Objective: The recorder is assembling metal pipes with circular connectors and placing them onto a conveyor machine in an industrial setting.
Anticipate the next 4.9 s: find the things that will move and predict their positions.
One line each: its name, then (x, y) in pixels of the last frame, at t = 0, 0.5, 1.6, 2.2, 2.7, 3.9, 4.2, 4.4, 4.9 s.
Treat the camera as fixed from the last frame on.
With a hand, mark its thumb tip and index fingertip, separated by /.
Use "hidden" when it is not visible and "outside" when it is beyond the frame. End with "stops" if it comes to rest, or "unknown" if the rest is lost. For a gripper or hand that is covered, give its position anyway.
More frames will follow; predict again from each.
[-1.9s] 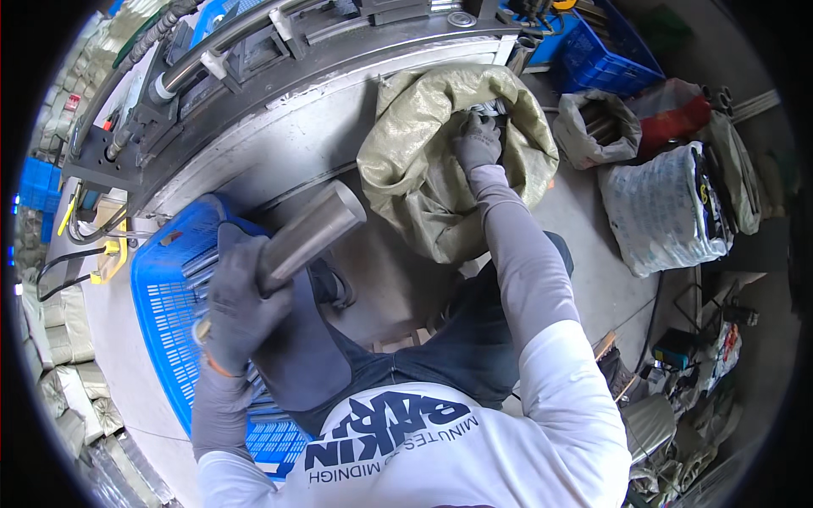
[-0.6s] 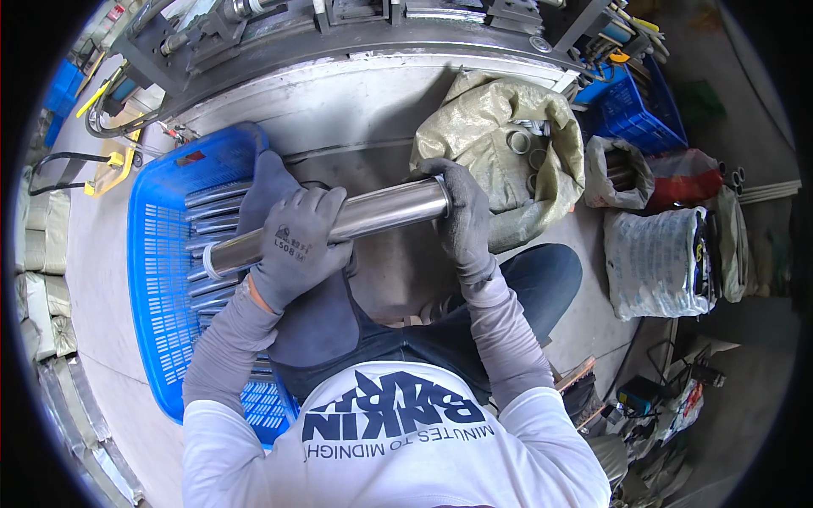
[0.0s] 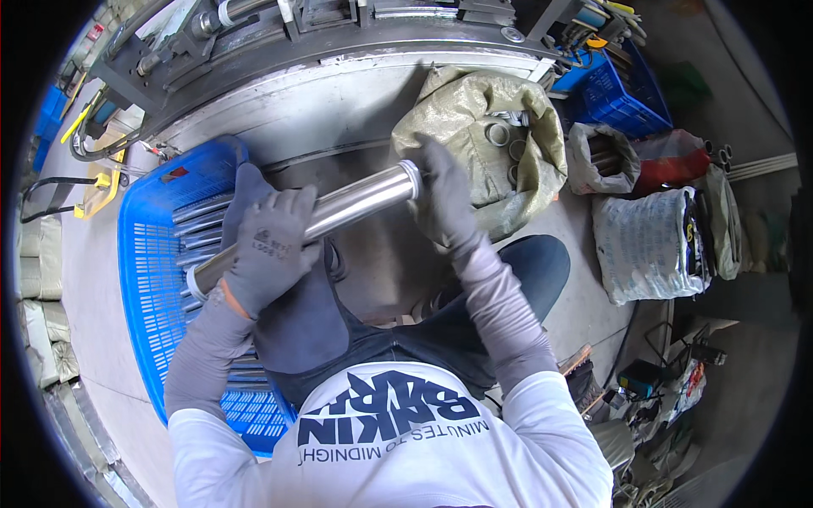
shiny steel pipe: (305, 226) (284, 209) hidden hidden hidden hidden hidden outside outside
shiny steel pipe: hidden hidden hidden (225, 330) (201, 275) (292, 242) (290, 244) (299, 232) (206, 107)
silver ring connector: (194, 283) (186, 279) hidden hidden hidden hidden hidden (227, 11) (227, 11)
silver ring connector: (410, 179) (396, 158) hidden hidden hidden hidden hidden hidden hidden
silver ring connector: hidden (511, 159) (479, 145) (484, 170) (434, 186) (403, 212) (394, 218) (406, 203) (342, 166)
left hand: (310, 245)/(311, 194) (294, 236)/(291, 183) (220, 158)/(213, 128) (256, 325)/(254, 325) (214, 285)/(205, 278) (345, 247)/(348, 200) (345, 250)/(349, 202) (355, 248)/(366, 197) (226, 116)/(228, 80)
right hand: (413, 161)/(416, 143) (506, 163)/(509, 159) (508, 132)/(480, 125) (507, 156)/(486, 153) (458, 165)/(415, 158) (411, 193)/(390, 189) (399, 195)/(383, 194) (410, 187)/(395, 179) (456, 128)/(465, 122)

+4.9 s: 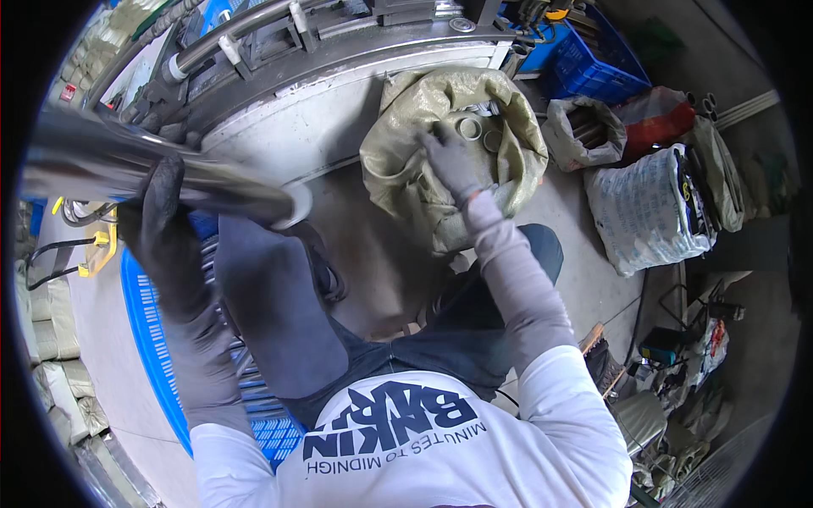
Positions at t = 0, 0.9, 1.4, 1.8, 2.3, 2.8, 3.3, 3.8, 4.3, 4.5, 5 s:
shiny steel pipe: (165, 178) (287, 257) (284, 261) (286, 261) (279, 264) (243, 22) hidden hidden hidden hidden hidden
shiny steel pipe: (229, 359) (229, 359) (229, 359) (229, 359) (229, 359) (229, 359) (229, 359) (233, 371) (221, 325) (183, 298) (255, 292)
silver ring connector: (299, 203) (194, 312) (194, 314) (196, 310) (192, 313) (144, 99) hidden hidden hidden hidden hidden
silver ring connector: hidden (449, 145) (389, 204) (387, 209) (383, 213) outside hidden hidden hidden hidden hidden
silver ring connector: hidden hidden (345, 264) (345, 264) (345, 264) (345, 264) (349, 256) (344, 236) (336, 203) (330, 226) (345, 243)
left hand: (184, 181)/(177, 149) (318, 263)/(309, 227) (316, 264)/(305, 228) (320, 263)/(309, 228) (319, 265)/(307, 229) (249, 33)/(248, 0) (279, 26)/outside (240, 368)/(228, 353) (235, 326)/(222, 318) (209, 298)/(187, 276) (326, 271)/(312, 226)
right hand: (420, 134)/(431, 124) (437, 145)/(442, 136) (394, 204)/(382, 171) (391, 191)/(370, 190) (386, 187)/(369, 191) (423, 186)/(419, 182) (356, 264)/(357, 254) (375, 286)/(370, 276) (369, 184)/(352, 192) (375, 193)/(346, 198) (357, 217)/(341, 215)

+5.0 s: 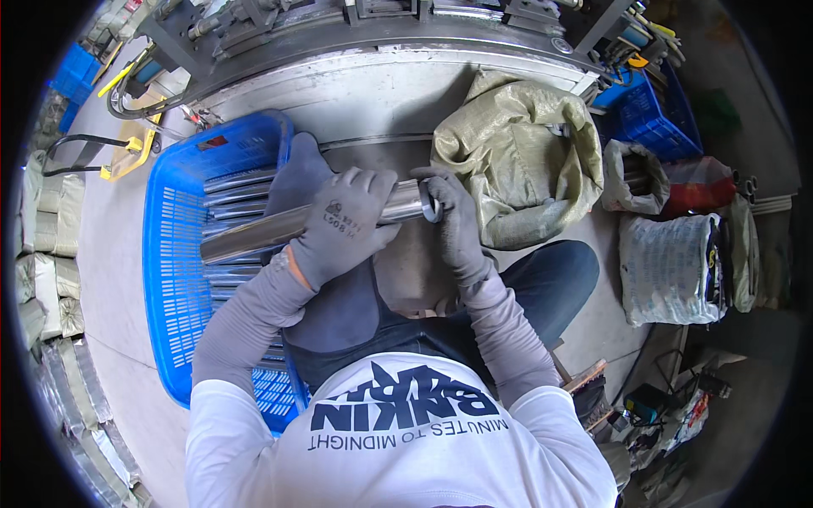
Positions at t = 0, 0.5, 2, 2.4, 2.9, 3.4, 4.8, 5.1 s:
shiny steel pipe: (318, 221) (317, 221) (375, 165) (353, 173) (349, 181) (361, 189) (345, 193) (349, 101)
silver ring connector: (429, 199) (428, 200) (256, 220) (241, 232) (233, 244) (241, 235) (225, 247) (209, 151)
silver ring connector: hidden hidden hidden hidden (511, 178) (494, 171) (452, 154) (494, 83)
left hand: (389, 226)/(390, 177) (401, 227)/(397, 191) (363, 190)/(362, 145) (355, 196)/(354, 151) (351, 204)/(345, 157) (360, 213)/(363, 163) (337, 218)/(337, 171) (346, 129)/(350, 74)
right hand: (436, 183)/(416, 178) (435, 186)/(415, 179) (544, 102)/(540, 99) (547, 97)/(536, 95) (508, 190)/(510, 180) (503, 172)/(491, 151) (534, 181)/(546, 182) (544, 169)/(556, 162)

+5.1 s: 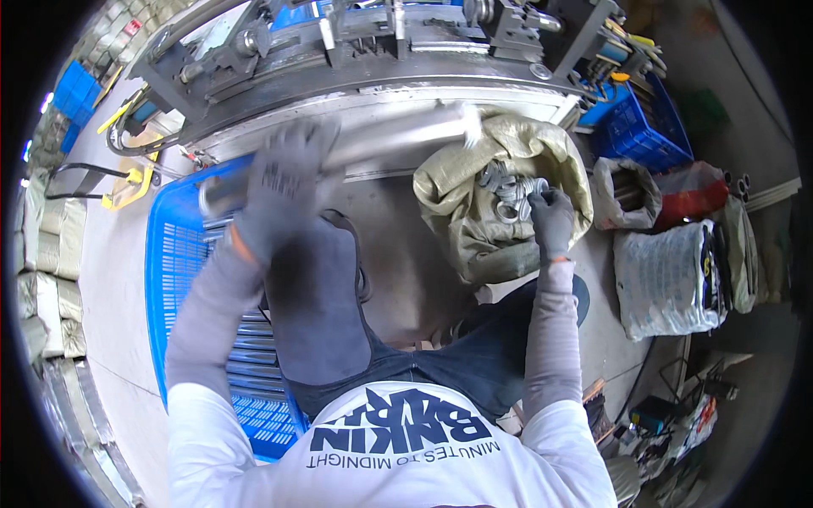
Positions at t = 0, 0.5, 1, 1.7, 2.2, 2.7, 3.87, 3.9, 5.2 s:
shiny steel pipe: (333, 150) (370, 3) (363, 12) stops
shiny steel pipe: hidden hidden hidden hidden (251, 322) (219, 242) (323, 255) (323, 256) (346, 244)
silver ring connector: (207, 198) (266, 28) (268, 31) (272, 37) stops
silver ring connector: (470, 124) outside (471, 6) (471, 6) (471, 6) hidden hidden hidden hidden
silver ring connector: (539, 190) (518, 187) (498, 196) (431, 205) (429, 209) (439, 209) (430, 239) (430, 239) (231, 272)
left hand: (332, 176)/(333, 123) (368, 9)/outside (282, 146)/(282, 118) (274, 295)/(267, 276) (281, 330)/(273, 316) (237, 249)/(222, 235) (386, 261)/(380, 236) (386, 261)/(380, 236) (361, 259)/(363, 222)
right hand: (532, 199)/(544, 190) (521, 192)/(515, 169) (519, 199)/(513, 177) (459, 219)/(461, 193) (446, 229)/(449, 190) (467, 188)/(432, 179) (437, 223)/(424, 217) (436, 224)/(423, 216) (517, 197)/(523, 200)

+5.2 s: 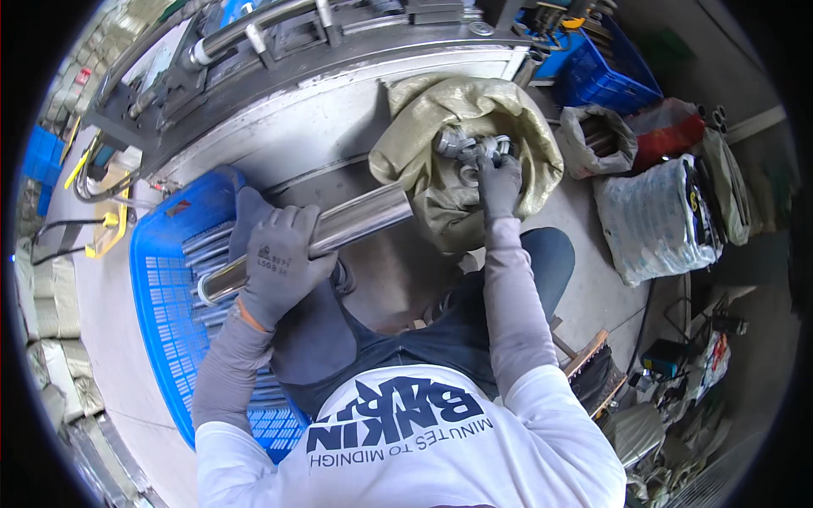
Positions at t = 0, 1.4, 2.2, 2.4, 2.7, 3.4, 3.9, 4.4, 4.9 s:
shiny steel pipe: (307, 239) (304, 243) (289, 5) outside (282, 14) (285, 6) stops
shiny steel pipe: hidden hidden hidden hidden hidden hidden (238, 296) (232, 306) (266, 263)
silver ring connector: (206, 290) (205, 289) (177, 61) (193, 50) (203, 53) stops
silver ring connector: (489, 155) (405, 197) outside outside outside outside outside hidden hidden
silver ring connector: hidden hidden (473, 151) (467, 147) (457, 156) (441, 172) (438, 182) (397, 191) (377, 195)
left hand: (323, 250)/(317, 213) (332, 252)/(322, 211) (309, 2)/outside outside (308, 8)/outside (237, 294)/(229, 285) (256, 297)/(251, 282) (251, 310)/(247, 294) (302, 266)/(298, 219)
right hand: (479, 158)/(487, 160) (412, 176)/(402, 166) (460, 162)/(468, 138) (460, 161)/(463, 132) (458, 169)/(449, 143) (431, 188)/(435, 144) (430, 200)/(427, 163) (383, 197)/(374, 178) (392, 186)/(383, 170)

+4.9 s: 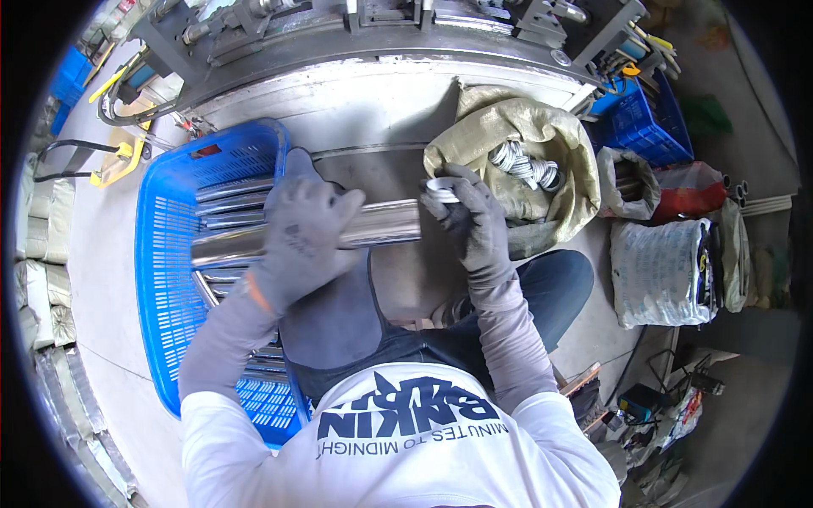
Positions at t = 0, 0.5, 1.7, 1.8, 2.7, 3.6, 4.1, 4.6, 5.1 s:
shiny steel pipe: (307, 235) (329, 226) (330, 226) (336, 221) (372, 205) (366, 223) stops
silver ring connector: (442, 190) (450, 220) (447, 223) (447, 216) (250, 252) (239, 251) stops
silver ring connector: hidden hidden hidden hidden (516, 185) (488, 208) (491, 206) (495, 205) (488, 212)
left hand: (346, 245)/(356, 196) (383, 240)/(381, 206) (380, 243)/(381, 206) (385, 245)/(393, 200) (370, 227)/(383, 178) (368, 247)/(380, 192) (370, 248)/(383, 194) (371, 239)/(383, 190) (368, 247)/(383, 195)
right hand: (464, 185)/(450, 166) (454, 237)/(441, 200) (435, 252)/(436, 200) (433, 241)/(436, 197) (507, 189)/(522, 187) (479, 242)/(477, 181) (481, 241)/(476, 193) (496, 224)/(489, 179) (478, 242)/(476, 186)

